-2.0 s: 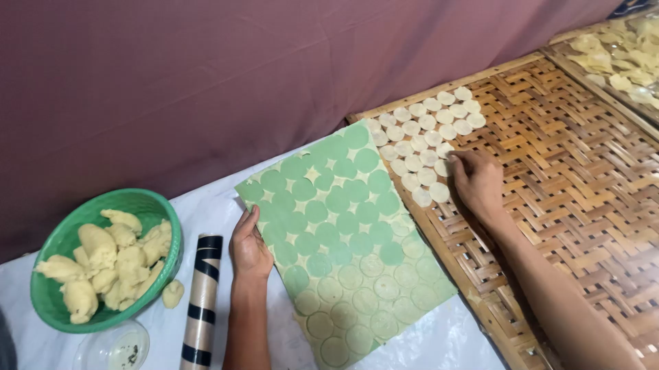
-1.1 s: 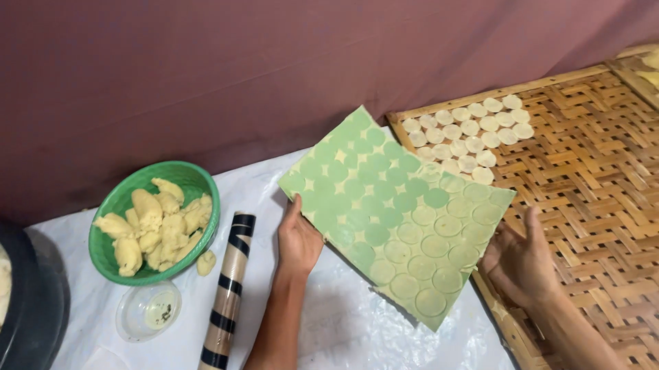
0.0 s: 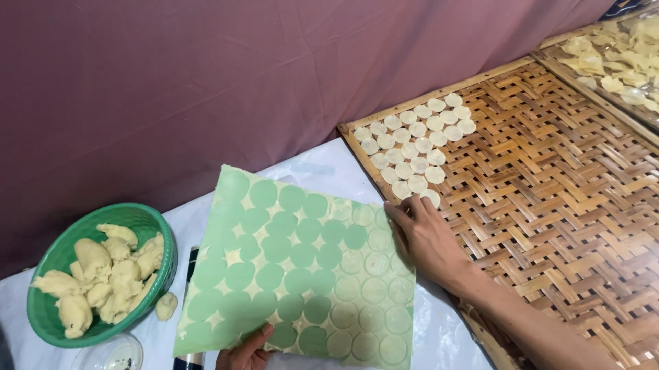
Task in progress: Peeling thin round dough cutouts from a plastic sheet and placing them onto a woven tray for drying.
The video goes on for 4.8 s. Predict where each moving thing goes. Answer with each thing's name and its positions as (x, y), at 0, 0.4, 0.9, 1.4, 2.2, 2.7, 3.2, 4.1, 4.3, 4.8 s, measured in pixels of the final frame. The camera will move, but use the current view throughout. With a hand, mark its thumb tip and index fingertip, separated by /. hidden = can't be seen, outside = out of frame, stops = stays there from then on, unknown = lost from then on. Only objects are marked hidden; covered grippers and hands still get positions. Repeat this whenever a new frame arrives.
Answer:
thin round dough cutout: (384, 220) (391, 224) (422, 218) (442, 187) (448, 182) stops
thin round dough cutout: (380, 241) (384, 245) (390, 247) (388, 249) (384, 241) (421, 208) (455, 146) stops
thin round dough cutout: (362, 214) (369, 218) (373, 222) (372, 222) (367, 216) (368, 216) (373, 215) (365, 210) (368, 210) (372, 209)
left hand: (266, 326)/(249, 303) (267, 330)/(256, 307) (275, 324)/(261, 305) (274, 323)/(261, 302) (272, 322)/(260, 297) (269, 325)/(260, 299) (277, 317)/(270, 303) (274, 321)/(260, 297) (283, 331)/(275, 313) (280, 320)/(266, 296)
right hand: (398, 226)/(388, 202) (397, 223)/(397, 218) (434, 212)/(432, 217) (451, 178)/(452, 182) (388, 236)/(388, 234) (431, 202)/(427, 201) (468, 138)/(467, 141) (373, 213)/(370, 202) (375, 205)/(373, 199) (367, 216)/(376, 219)

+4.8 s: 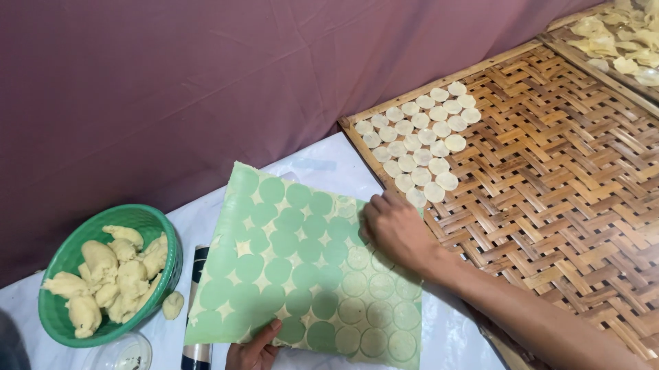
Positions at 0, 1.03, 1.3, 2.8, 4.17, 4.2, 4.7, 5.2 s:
thin round dough cutout: (364, 212) (375, 199) (428, 178) (466, 135) stops
thin round dough cutout: (358, 258) (360, 260) (361, 260) (353, 260) (484, 126) (483, 126) (478, 128) (478, 128)
left hand: (277, 323)/(263, 299) (274, 325)/(258, 296) (278, 324)/(267, 310) (273, 325)/(264, 304) (279, 322)/(271, 311) (279, 323)/(272, 312) (272, 321)/(258, 294) (272, 321)/(262, 294)
right hand: (361, 218)/(371, 221) (387, 198)/(381, 201) (436, 173)/(434, 175) (356, 257)/(358, 253) (497, 120)/(497, 121) (497, 118)/(497, 120) (390, 243)/(381, 231) (380, 259)/(379, 257)

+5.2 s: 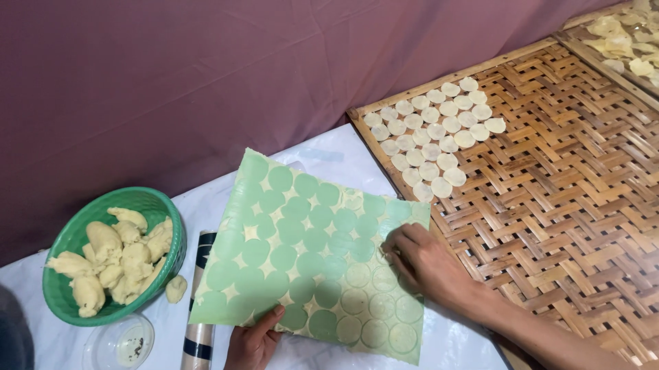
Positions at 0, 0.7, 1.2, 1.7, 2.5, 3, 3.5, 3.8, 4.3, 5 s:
green plastic sheet with dough cutouts: (315, 257) (317, 258) (312, 252) (312, 253) (308, 251) (310, 254) (304, 247) (306, 247) (308, 250) (311, 250)
thin round dough cutout: (386, 252) (463, 160) stops
thin round dough cutout: (384, 279) (384, 279) (382, 272) (382, 269) (440, 201) (484, 149) stops
thin round dough cutout: (358, 274) (359, 276) (355, 269) (355, 268) (353, 268) (355, 269) (347, 259) (348, 260) (349, 265) (349, 267)
thin round dough cutout: (354, 301) (355, 302) (353, 294) (353, 294) (350, 293) (351, 294) (347, 284) (348, 285) (349, 290) (349, 293)
thin round dough cutout: (381, 305) (382, 306) (381, 297) (379, 297) (377, 297) (379, 297) (374, 285) hidden hidden hidden
thin round dough cutout: (348, 330) (349, 330) (349, 323) (350, 322) (345, 321) (348, 322) (344, 312) (345, 313) (347, 318) (347, 321)
right hand: (391, 253)/(390, 251) (475, 154)/(477, 156) (469, 168)/(470, 158) (383, 271)/(383, 262) (458, 198)/(453, 197) (500, 144)/(500, 144) (396, 250)/(382, 238) (365, 270)/(352, 249) (362, 257)/(356, 251) (357, 276)/(352, 253)

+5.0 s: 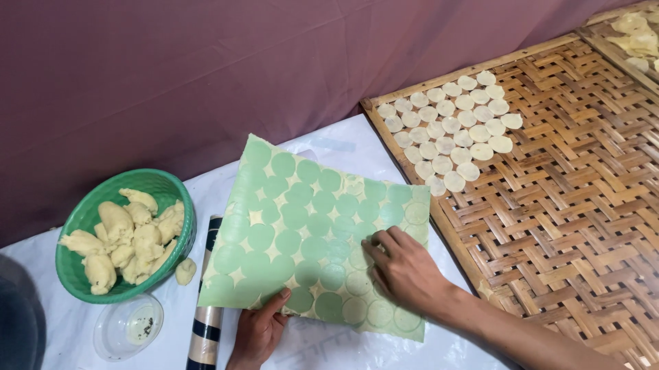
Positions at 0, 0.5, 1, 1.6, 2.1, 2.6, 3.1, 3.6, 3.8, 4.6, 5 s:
thin round dough cutout: (361, 257) (363, 256) (412, 223) (527, 135) (518, 137) stops
thin round dough cutout: (358, 283) (360, 281) (359, 283) (362, 283) (363, 269) (360, 268) (358, 269) (359, 271) (361, 272) (491, 171) (490, 171)
thin round dough cutout: hidden hidden (387, 286) (387, 287) (391, 271) hidden hidden hidden hidden (388, 270) (386, 267)
thin round dough cutout: (354, 310) (355, 309) (354, 310) (355, 310) (361, 298) stops
left hand: (284, 293)/(279, 271) (285, 292)/(275, 266) (283, 295)/(272, 268) (291, 294)/(284, 287) (287, 291)/(279, 276) (292, 291)/(282, 270) (291, 291)/(284, 274) (292, 291)/(282, 269) (291, 291)/(282, 268) (290, 289)/(272, 264) (289, 289)/(279, 265)
right hand: (368, 266)/(364, 243) (366, 255)/(367, 246) (423, 223)/(416, 218) (546, 132)/(543, 137) (464, 192)/(452, 186) (373, 268)/(368, 255) (368, 275)/(360, 253) (364, 268)/(365, 263) (364, 270)/(362, 269) (502, 169)/(506, 166) (472, 205)/(462, 193)

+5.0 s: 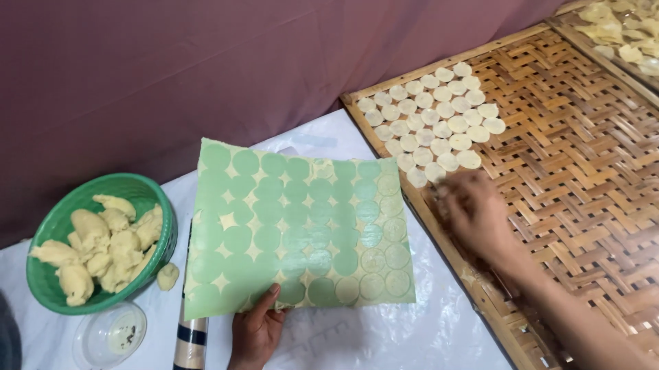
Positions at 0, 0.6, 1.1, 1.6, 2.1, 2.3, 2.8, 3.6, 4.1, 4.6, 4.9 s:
thin round dough cutout: (373, 260) (375, 263) (375, 265) (374, 265) (374, 264) (372, 263) (404, 272) (433, 299) (435, 282) (490, 162) (495, 150)
right hand: (453, 194)/(442, 182) (383, 260)/(381, 249) (382, 258)/(381, 251) (383, 259)/(386, 253) (379, 263)/(380, 257) (380, 257)/(380, 255) (404, 262)/(402, 264) (424, 287)/(399, 281) (441, 278)/(419, 252) (506, 157)/(503, 161) (512, 141)/(510, 138)

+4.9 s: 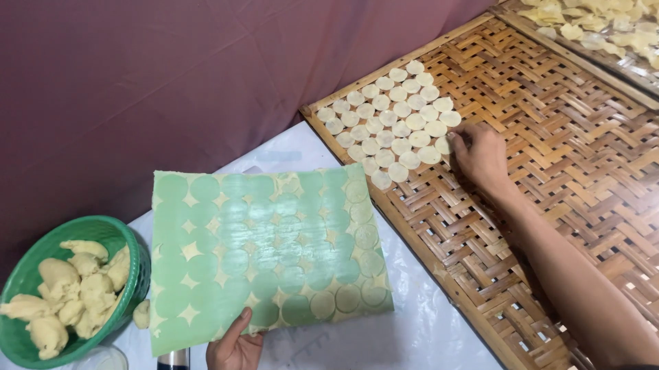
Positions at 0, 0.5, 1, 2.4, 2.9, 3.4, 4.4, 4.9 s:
green plastic sheet with dough cutouts: (268, 253) (281, 216) (304, 224) (308, 229) (308, 229) (304, 229) (309, 221) (308, 223)
thin round dough cutout: (322, 305) (348, 265) (355, 279) (348, 295) (353, 302) (371, 274) (447, 138) (447, 138)
left hand: (249, 310)/(228, 288) (275, 280)/(259, 259) (288, 286)/(272, 261) (288, 292)/(277, 271) (288, 290)/(278, 270) (287, 289)/(274, 267) (290, 280)/(284, 261) (291, 283)/(282, 264)
right hand: (454, 136)/(452, 133) (403, 245)/(392, 227) (366, 274)/(359, 260) (357, 286)/(358, 286) (363, 291)/(344, 284) (386, 270)/(371, 262) (427, 195)/(412, 191) (403, 273)/(398, 254)

